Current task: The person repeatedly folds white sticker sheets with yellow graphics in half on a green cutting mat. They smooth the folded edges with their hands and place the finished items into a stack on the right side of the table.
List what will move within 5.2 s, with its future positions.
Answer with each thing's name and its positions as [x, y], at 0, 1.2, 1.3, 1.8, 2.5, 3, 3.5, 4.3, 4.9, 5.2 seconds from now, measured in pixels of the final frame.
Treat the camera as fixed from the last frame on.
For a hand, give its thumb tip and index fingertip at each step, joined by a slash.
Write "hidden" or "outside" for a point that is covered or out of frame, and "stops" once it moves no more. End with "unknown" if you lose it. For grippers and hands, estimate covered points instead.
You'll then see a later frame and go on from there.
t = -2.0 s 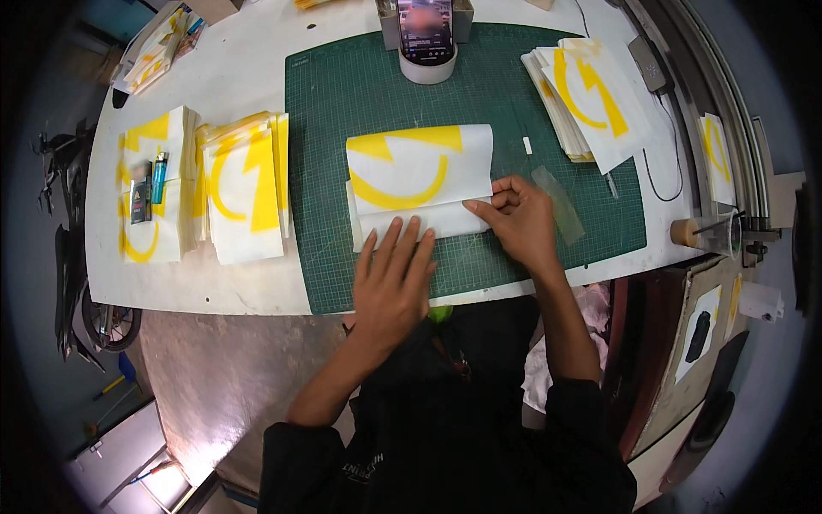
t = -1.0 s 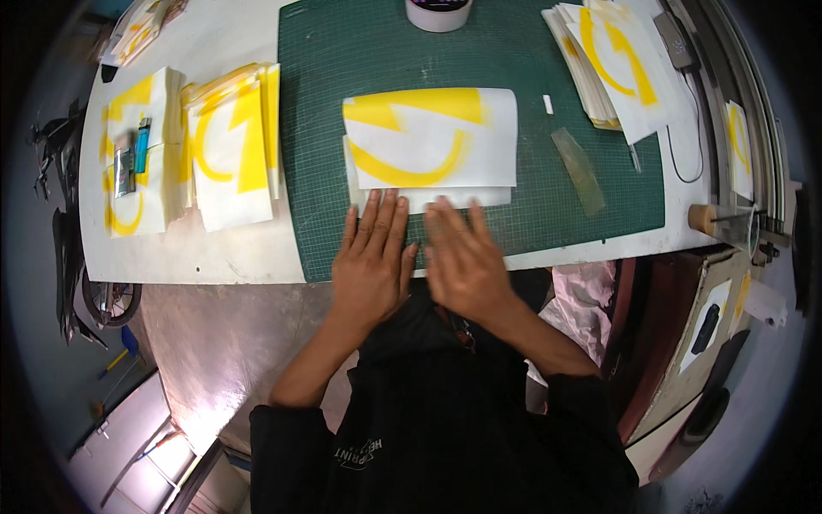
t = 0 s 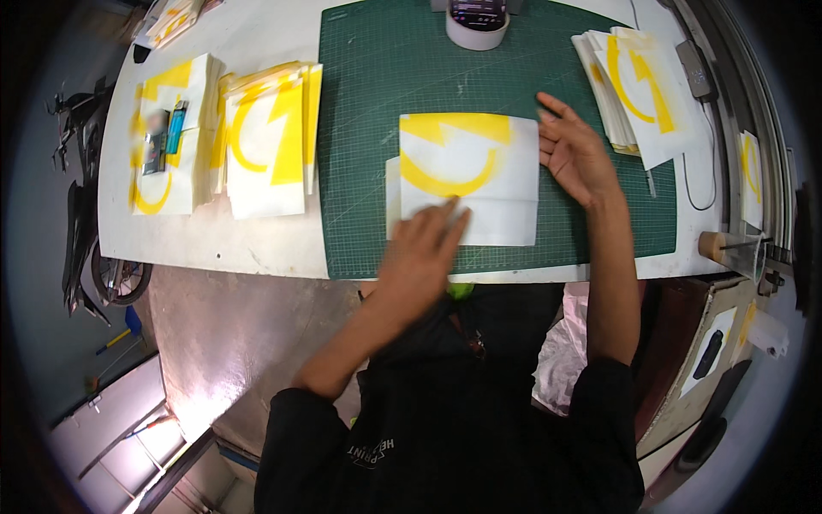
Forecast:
white paper bag with yellow logo: [466, 177] [466, 177] [466, 177] [461, 176] [468, 175] [465, 174] [468, 194] [467, 201] [467, 201] [476, 211]
left hand: [446, 248]/[465, 213] [421, 248]/[420, 125] [421, 247]/[420, 125] [420, 245]/[421, 125] [520, 184]/[491, 120] [446, 214]/[438, 136] [432, 239]/[445, 219] [443, 263]/[444, 229] [442, 257]/[447, 218] [404, 251]/[393, 217]
right hand: [545, 118]/[538, 98] [518, 249]/[512, 136] [514, 250]/[505, 135] [467, 255]/[441, 137] [518, 245]/[521, 123] [505, 238]/[510, 137] [497, 244]/[493, 232] [487, 262]/[490, 243] [468, 259]/[468, 222] [524, 257]/[530, 224]

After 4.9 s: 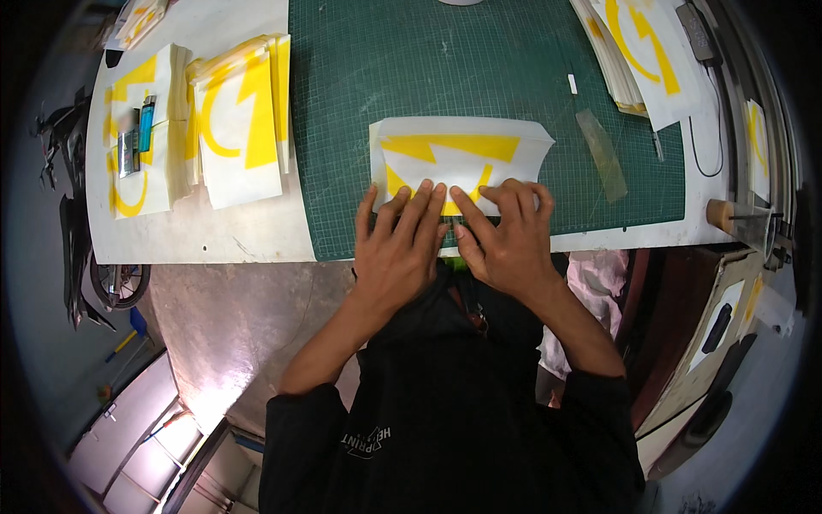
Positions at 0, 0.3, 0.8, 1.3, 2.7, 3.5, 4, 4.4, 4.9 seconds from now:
white paper bag with yellow logo: [459, 167] [469, 177] [463, 150] [454, 166] [455, 162] [440, 159] [436, 168] stops
left hand: [435, 228]/[437, 187] [393, 225]/[378, 190] [395, 208]/[416, 175] [392, 227]/[396, 196] [398, 196]/[379, 167] [368, 209]/[379, 180] [400, 260]/[392, 205] [442, 270]/[421, 205] [431, 265]/[416, 208]
right hand: [464, 230]/[460, 190] [524, 225]/[529, 189] [509, 213]/[503, 185] [492, 239]/[497, 201] [494, 193]/[492, 181] [510, 211]/[488, 192] [476, 241]/[476, 198] [475, 244]/[475, 198] [491, 228]/[492, 185]

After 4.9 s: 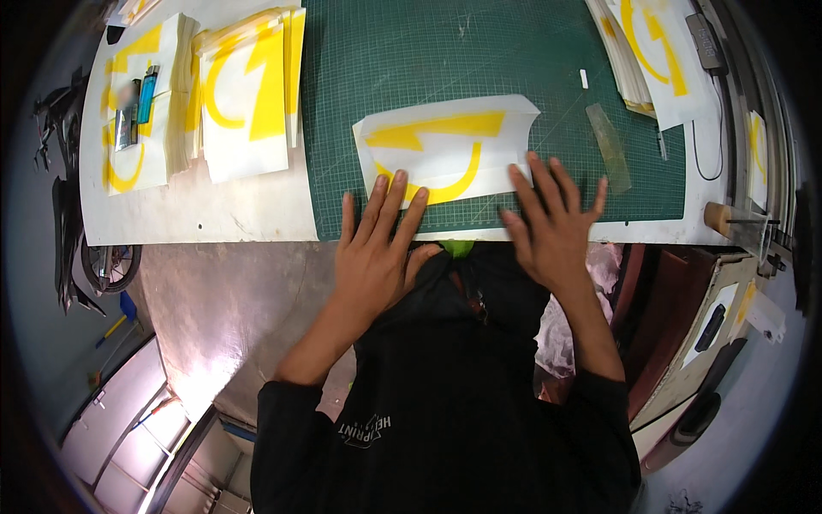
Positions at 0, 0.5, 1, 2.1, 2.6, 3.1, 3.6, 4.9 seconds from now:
white paper bag with yellow logo: [444, 150] [463, 152] [460, 157] [468, 159] [479, 147] [480, 141] [478, 142] [482, 129]
clear plastic creasing strip: [609, 149] [609, 149] [609, 149] [609, 149] [611, 154] [501, 169] [568, 106] [489, 240]
left hand: [436, 250]/[425, 191] [497, 252]/[480, 175] [495, 250]/[493, 183] [455, 187]/[428, 116] [470, 194]/[439, 121] [448, 200]/[426, 130] [449, 199]/[426, 129] [471, 162]/[487, 114]
right hand: [498, 215]/[503, 172] [518, 206]/[536, 157] [482, 119]/[488, 118] [487, 188]/[511, 131] [609, 162]/[630, 152] [520, 200]/[527, 173] [559, 126]/[569, 101] [520, 247]/[512, 238]

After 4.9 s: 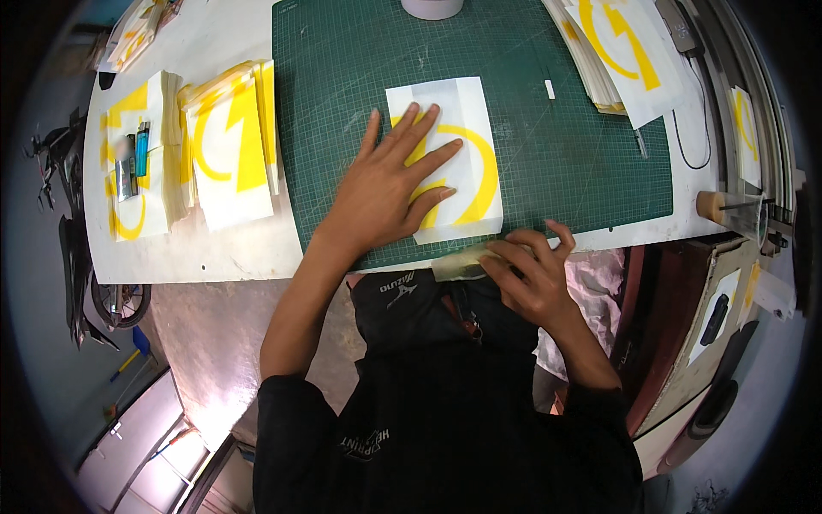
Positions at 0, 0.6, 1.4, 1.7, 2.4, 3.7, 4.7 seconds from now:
white paper bag with yellow logo: [446, 159] [444, 152] [423, 207] [420, 209] [228, 146] [219, 161] [219, 161]
white paper bag with yellow logo: [625, 51] [625, 51] [625, 51] [625, 51] [624, 44] [437, 182] [435, 219]
clear plastic creasing strip: [467, 263] [474, 201] [580, 152] stops
left hand: [444, 190]/[453, 142] [449, 223]/[460, 152] [416, 233]/[403, 187] [395, 200]/[382, 164] [273, 166]/[236, 146] [345, 195]/[366, 189] [390, 258]/[389, 225]
right hand: [503, 265]/[492, 259] [460, 222]/[459, 195] [492, 207]/[512, 174] [523, 189]/[543, 156] [637, 108]/[639, 103] [524, 193]/[529, 190] [550, 241]/[478, 190]

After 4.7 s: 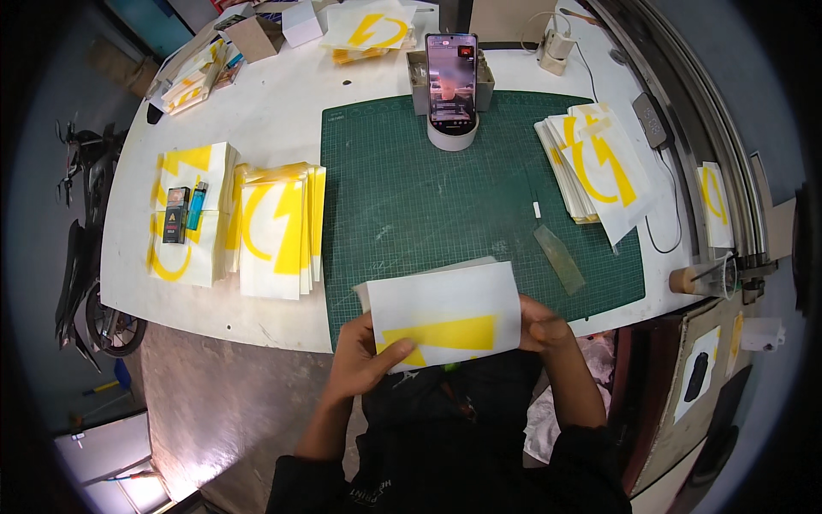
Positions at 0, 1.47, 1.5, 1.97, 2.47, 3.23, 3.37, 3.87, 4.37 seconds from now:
white paper bag with yellow logo: [442, 314] [423, 254] [424, 254] [426, 262] [425, 267] [450, 275] stops
left hand: [406, 341]/[405, 317] [422, 315]/[423, 288] [421, 316]/[423, 289] [420, 325]/[419, 300] [411, 340]/[405, 304] [436, 323]/[440, 296] [434, 322]/[440, 294] [412, 322]/[420, 243] [407, 325]/[413, 225]
right hand: [531, 329]/[475, 293] [487, 279]/[501, 263] [491, 288]/[503, 271] [479, 315]/[467, 301] [469, 342]/[465, 313] [503, 207]/[497, 194] [500, 243]/[513, 213] [486, 326]/[474, 242] [465, 328]/[459, 225]

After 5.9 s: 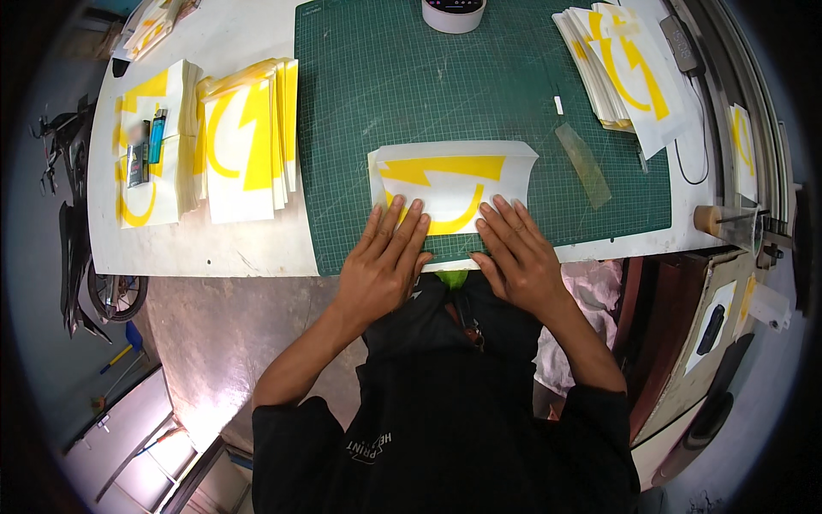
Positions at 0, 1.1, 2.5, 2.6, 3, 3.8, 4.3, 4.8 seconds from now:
clear plastic creasing strip: [583, 164] [583, 164] [583, 164] [583, 164] [583, 164] [583, 164] [595, 171] [560, 171]
left hand: [423, 256]/[424, 218] [479, 270]/[459, 208] [403, 231]/[399, 163] [405, 236]/[397, 164] [411, 235]/[396, 163] [407, 235]/[394, 169] [418, 228]/[393, 163] [418, 231]/[391, 162]
right hand: [476, 256]/[482, 222] [506, 221]/[513, 189] [425, 214]/[419, 163] [431, 216]/[423, 165] unknown

